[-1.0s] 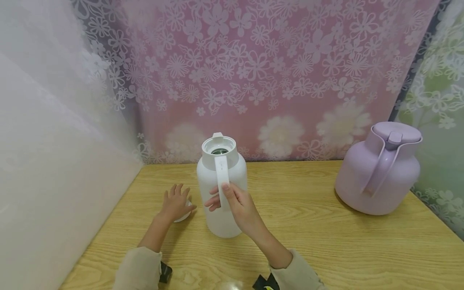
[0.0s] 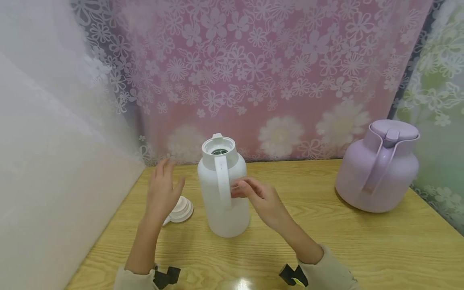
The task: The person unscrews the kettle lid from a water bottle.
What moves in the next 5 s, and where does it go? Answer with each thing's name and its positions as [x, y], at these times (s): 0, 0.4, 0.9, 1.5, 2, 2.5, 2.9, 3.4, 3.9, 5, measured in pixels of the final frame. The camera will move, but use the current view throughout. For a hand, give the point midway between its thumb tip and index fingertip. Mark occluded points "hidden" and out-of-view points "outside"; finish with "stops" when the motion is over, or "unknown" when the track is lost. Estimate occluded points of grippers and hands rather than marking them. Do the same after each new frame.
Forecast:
purple kettle: [377, 171] [377, 171] [377, 171] [377, 171] [381, 171] [381, 171] [380, 171] [380, 171] [375, 171] [350, 180]
purple kettle lid: [394, 130] [394, 130] [394, 130] [394, 130] [396, 132] [395, 131] [394, 132] [393, 132] [387, 130] [362, 138]
left hand: [186, 170] [226, 155] [309, 159] [343, 154] [358, 161] [358, 165] [358, 163] [357, 165] [351, 167] [333, 181]
right hand: [241, 184] [298, 173] [399, 157] [428, 165] [413, 169] [409, 170] [406, 169] [406, 169] [401, 170] [381, 180]

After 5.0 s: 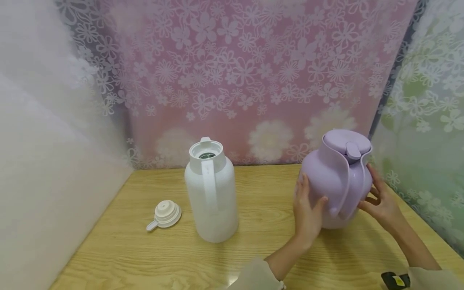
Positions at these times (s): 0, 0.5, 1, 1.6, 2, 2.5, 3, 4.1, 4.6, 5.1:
purple kettle: [334, 184] [326, 189] [319, 191] [316, 193] stops
purple kettle lid: [347, 143] [336, 148] [330, 150] [325, 153] [324, 152] [324, 152] stops
left hand: [320, 185] [313, 192] [307, 194] [306, 195] [305, 196] [301, 194] [296, 192] [328, 149] [352, 155] [353, 159]
right hand: [366, 184] [357, 189] [350, 189] [346, 190] [346, 190] [361, 180] [342, 191] [336, 196] stops

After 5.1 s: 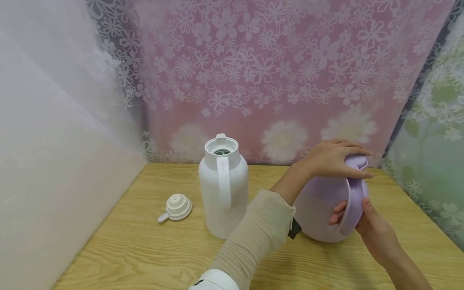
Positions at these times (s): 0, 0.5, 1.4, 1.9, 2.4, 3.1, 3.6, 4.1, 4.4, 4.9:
left hand: [375, 164] [375, 164] [377, 162] [377, 158] [380, 154] [372, 156] [370, 153] [370, 152] [371, 151] [366, 158]

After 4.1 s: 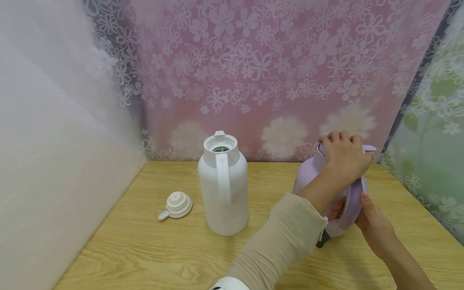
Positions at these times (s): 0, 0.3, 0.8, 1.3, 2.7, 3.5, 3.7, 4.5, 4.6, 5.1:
left hand: [369, 148] [370, 147] [365, 153] [365, 150] [355, 142] [367, 155] [369, 154] [372, 152] [372, 151] [361, 151]

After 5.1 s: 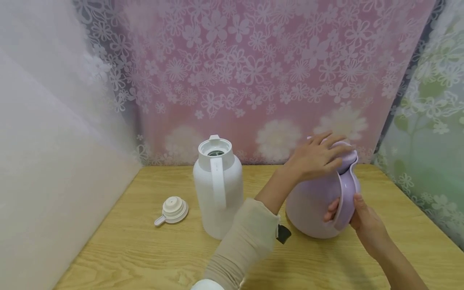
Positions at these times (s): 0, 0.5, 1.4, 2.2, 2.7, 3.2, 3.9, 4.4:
left hand: [352, 152] [356, 155] [358, 151] [352, 154] [358, 155] [355, 147] [340, 150] [350, 151]

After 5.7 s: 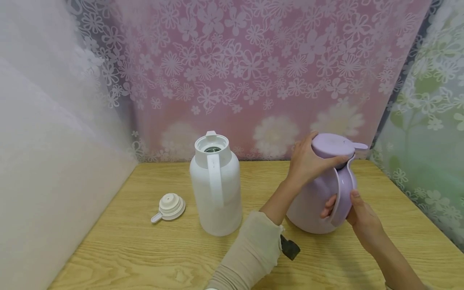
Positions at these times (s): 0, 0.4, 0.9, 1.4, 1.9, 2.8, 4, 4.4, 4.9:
purple kettle lid: [334, 147] [334, 143] [334, 128] [316, 133] [302, 144] [279, 174] [274, 203] [276, 210] [279, 212]
left hand: [336, 144] [337, 140] [336, 125] [319, 129] [304, 142] [281, 172] [287, 200] [287, 209] [289, 217]

